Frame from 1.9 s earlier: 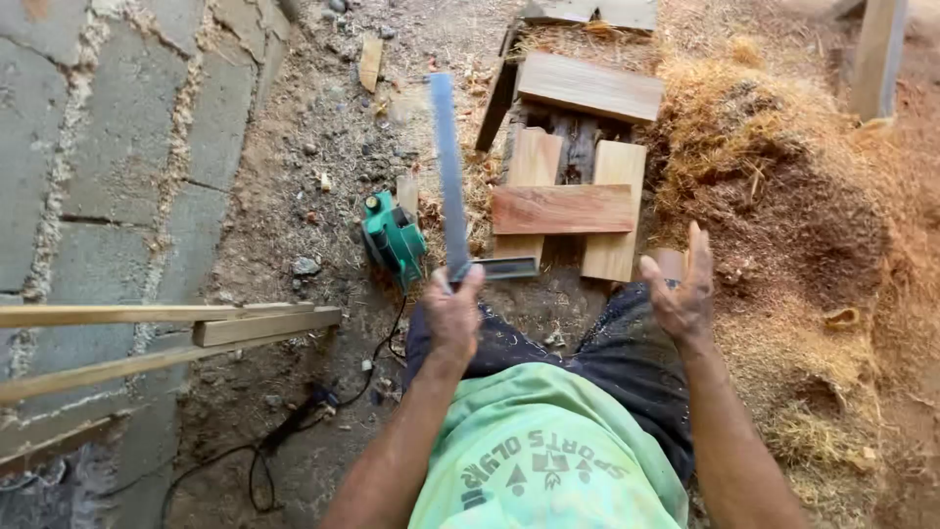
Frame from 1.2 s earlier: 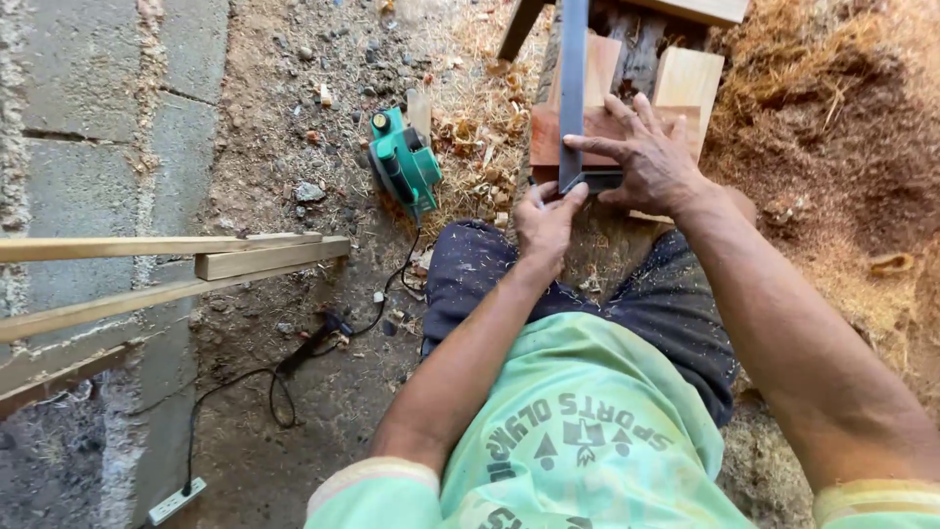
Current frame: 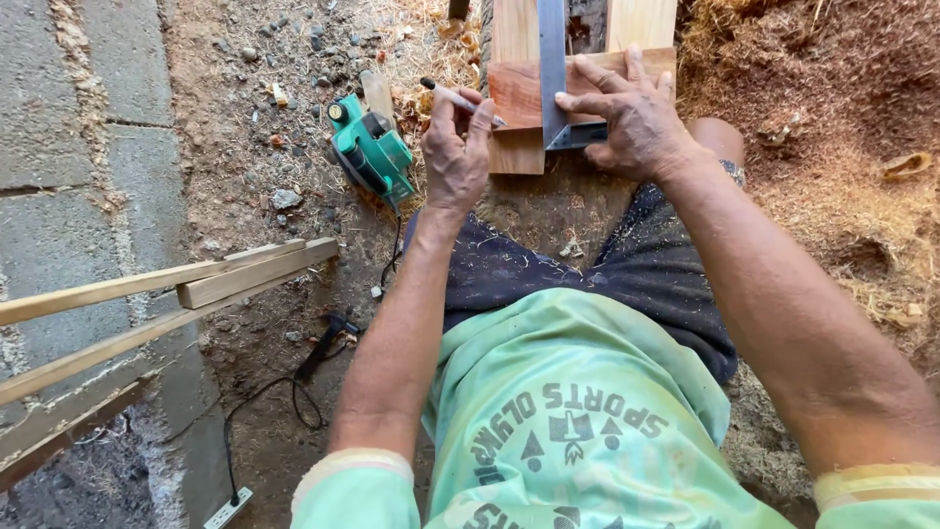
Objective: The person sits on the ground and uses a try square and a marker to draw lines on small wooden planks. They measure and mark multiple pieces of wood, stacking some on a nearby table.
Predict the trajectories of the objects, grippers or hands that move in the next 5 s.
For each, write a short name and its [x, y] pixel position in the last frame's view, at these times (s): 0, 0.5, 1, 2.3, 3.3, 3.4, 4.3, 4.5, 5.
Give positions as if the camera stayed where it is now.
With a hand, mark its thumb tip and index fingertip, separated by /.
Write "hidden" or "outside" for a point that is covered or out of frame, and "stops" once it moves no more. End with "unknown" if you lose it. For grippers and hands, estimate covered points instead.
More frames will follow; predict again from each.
metal try square: [554, 71] [555, 76] [557, 76] [553, 72] [531, 74] [529, 74] [535, 69] stops
white marker pen with black cap: [461, 101] [472, 101] [474, 101] [488, 104] [490, 105] [491, 105] [509, 93] [512, 97] [492, 168]
left hand: [488, 104]/[479, 101] [499, 105]/[488, 100] [503, 105]/[490, 100] [515, 108]/[502, 102] [515, 108]/[503, 103] [516, 108]/[503, 102] [518, 84]/[514, 60] [522, 84]/[519, 62] [505, 163]/[507, 157]
right hand: [593, 157]/[559, 105] [598, 156]/[561, 103] [599, 153]/[564, 101] [587, 162]/[552, 121] [571, 164]/[530, 126] [575, 164]/[530, 124] [585, 166]/[535, 131] stops

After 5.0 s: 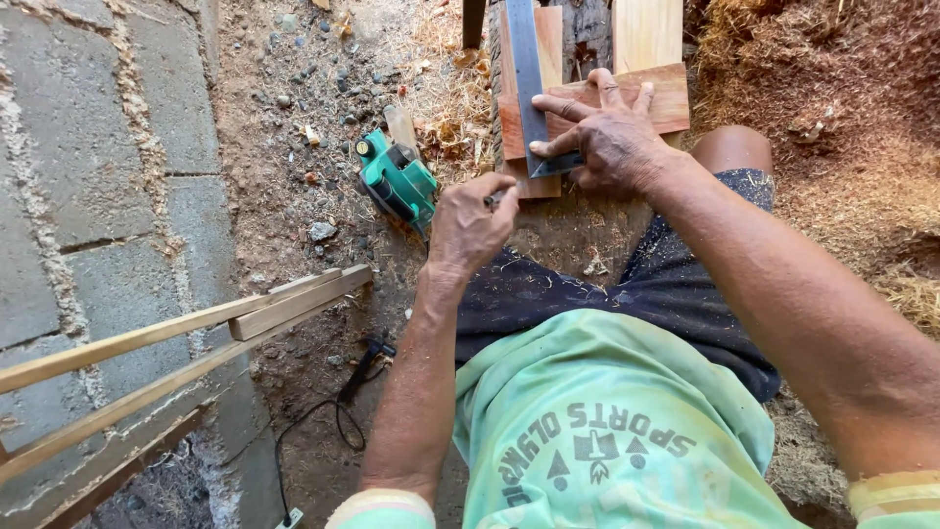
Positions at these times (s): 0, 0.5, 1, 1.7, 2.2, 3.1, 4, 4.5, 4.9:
metal try square: [529, 96] [535, 96] [532, 96] [523, 98] [523, 99] [513, 93] [506, 89] [508, 88] [511, 75]
white marker pen with black cap: [495, 197] [396, 190] [457, 142] [463, 136] [465, 139] [466, 138] [468, 110] [476, 155] [428, 194]
left hand: [506, 191]/[509, 185] [399, 181]/[410, 175] [473, 137]/[473, 138] [479, 133]/[477, 133] [482, 135]/[478, 135] [487, 139]/[480, 135] [475, 92]/[470, 84] [486, 141]/[492, 143] [447, 188]/[448, 180]
right hand: [588, 186]/[536, 157] [588, 176]/[547, 147] [584, 177]/[537, 149] [577, 178]/[528, 151] [581, 178]/[528, 149] [564, 176]/[518, 149] [571, 181]/[514, 152] [573, 181]/[515, 154] [566, 179]/[529, 153]

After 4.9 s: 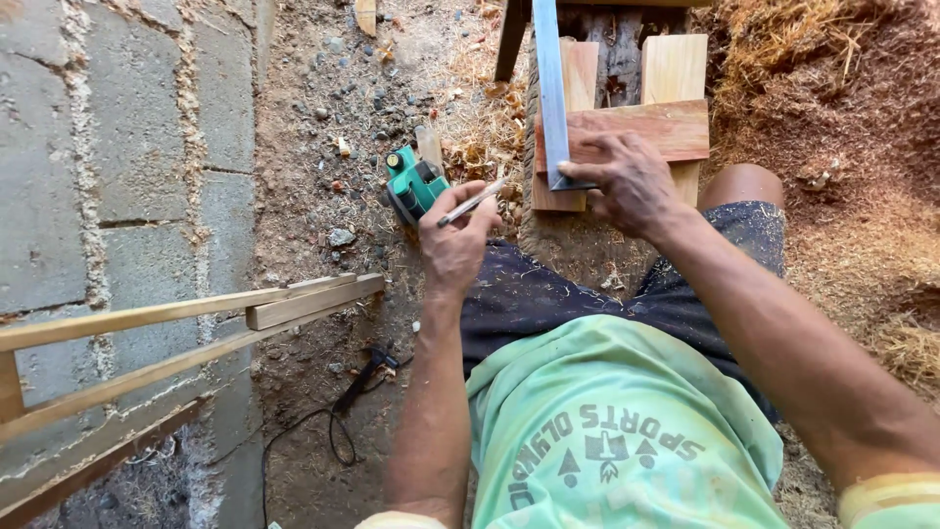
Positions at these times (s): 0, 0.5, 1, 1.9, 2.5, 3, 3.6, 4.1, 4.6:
metal try square: [554, 106] [634, 110] [645, 127] [677, 91] [663, 107] [658, 116] stops
white marker pen with black cap: [470, 203] [557, 205] [637, 208] [696, 191] [693, 182] [686, 181] stops
left hand: [488, 198]/[490, 192] [523, 207]/[524, 193] [625, 226]/[621, 204] [627, 175]/[681, 139] [616, 190]/[666, 151] [617, 198]/[661, 156] stops
right hand: [595, 204]/[563, 176] [648, 173]/[655, 167] [651, 219]/[651, 196] [671, 175]/[667, 172] [663, 175]/[654, 170] stops

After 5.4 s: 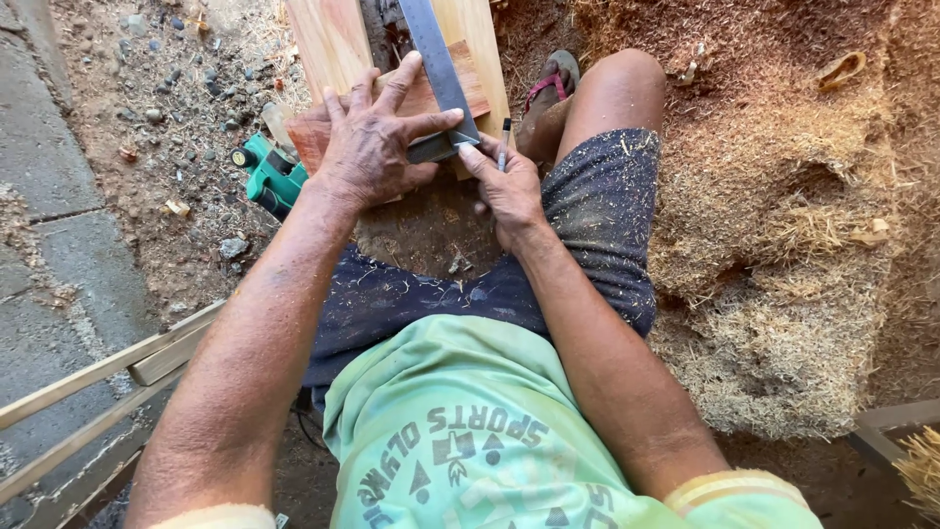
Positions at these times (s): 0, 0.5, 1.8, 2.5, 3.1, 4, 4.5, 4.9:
metal try square: [442, 76] [441, 70] [437, 68] [409, 69] [244, 137] [239, 117] [279, 180] [433, 95]
white marker pen with black cap: [502, 144] [506, 150] [487, 76] [570, 125] [517, 101] [525, 91] [567, 117] [508, 159]
left hand: [428, 180]/[456, 118] [429, 173]/[456, 115] [430, 172]/[456, 120] [406, 175]/[410, 132] [314, 163]/[281, 176] [304, 146]/[271, 164] [316, 175]/[296, 183] [435, 186]/[434, 139]
right hand: [466, 149]/[459, 134] [478, 143]/[473, 130] [472, 71]/[465, 59] [559, 101]/[545, 137] [487, 110]/[488, 92] [487, 91]/[486, 83] [522, 110]/[521, 103] [470, 161]/[463, 151]

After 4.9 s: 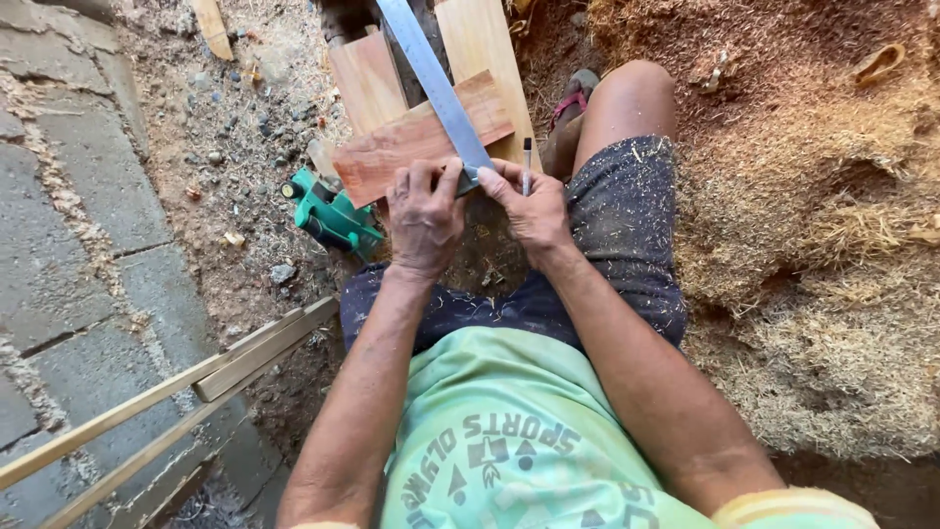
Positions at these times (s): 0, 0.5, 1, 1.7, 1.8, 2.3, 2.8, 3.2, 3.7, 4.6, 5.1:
metal try square: [451, 115] [456, 107] [462, 103] stops
white marker pen with black cap: [526, 168] [522, 159] [524, 162] [522, 163] [522, 162] [521, 163] [521, 162] [520, 162] [520, 161] [579, 133] [505, 105]
left hand: [457, 199]/[454, 154] [461, 199]/[481, 147] [458, 204]/[474, 140] [461, 199]/[479, 145] stops
right hand: [489, 173]/[482, 164] [486, 168]/[480, 158] [491, 168]/[482, 160] [491, 167]/[481, 158] [491, 168]/[481, 158] [491, 167]/[481, 159] [492, 166]/[483, 156] [491, 166]/[482, 157] [492, 166]/[481, 157] [571, 114]/[550, 105] [489, 99]/[484, 76]

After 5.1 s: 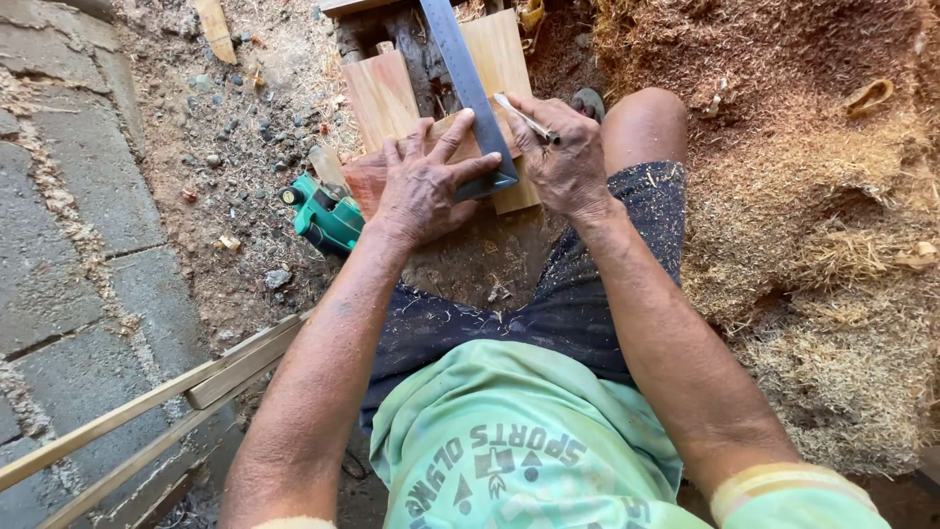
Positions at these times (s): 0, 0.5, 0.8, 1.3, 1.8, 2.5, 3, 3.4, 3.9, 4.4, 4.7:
metal try square: [479, 112] [480, 112] [479, 111] [398, 135] [303, 188] [300, 170] [302, 170] [303, 173] [307, 180] [308, 179] [315, 186]
white marker pen with black cap: [529, 121] [522, 122] [549, 182] [580, 159] [553, 143] [570, 134] [573, 138] [573, 137] [579, 149] [581, 149] [589, 149]
left hand: [472, 205]/[495, 161] [472, 208]/[497, 161] [475, 208]/[496, 163] [414, 212]/[402, 196] [358, 202]/[337, 214] [351, 185]/[326, 207] [348, 179]/[328, 202] [351, 175]/[330, 200] [359, 184]/[339, 207] [361, 182]/[340, 208] [366, 199]/[345, 214]
right hand: [514, 114]/[509, 91] [507, 122]/[503, 102] [535, 180]/[531, 171] [574, 140]/[554, 166] [524, 156]/[523, 140] [528, 140]/[525, 131] [532, 140]/[530, 132] [535, 137]/[529, 129] [540, 148]/[532, 136] [541, 148]/[534, 136] [546, 147]/[544, 148]

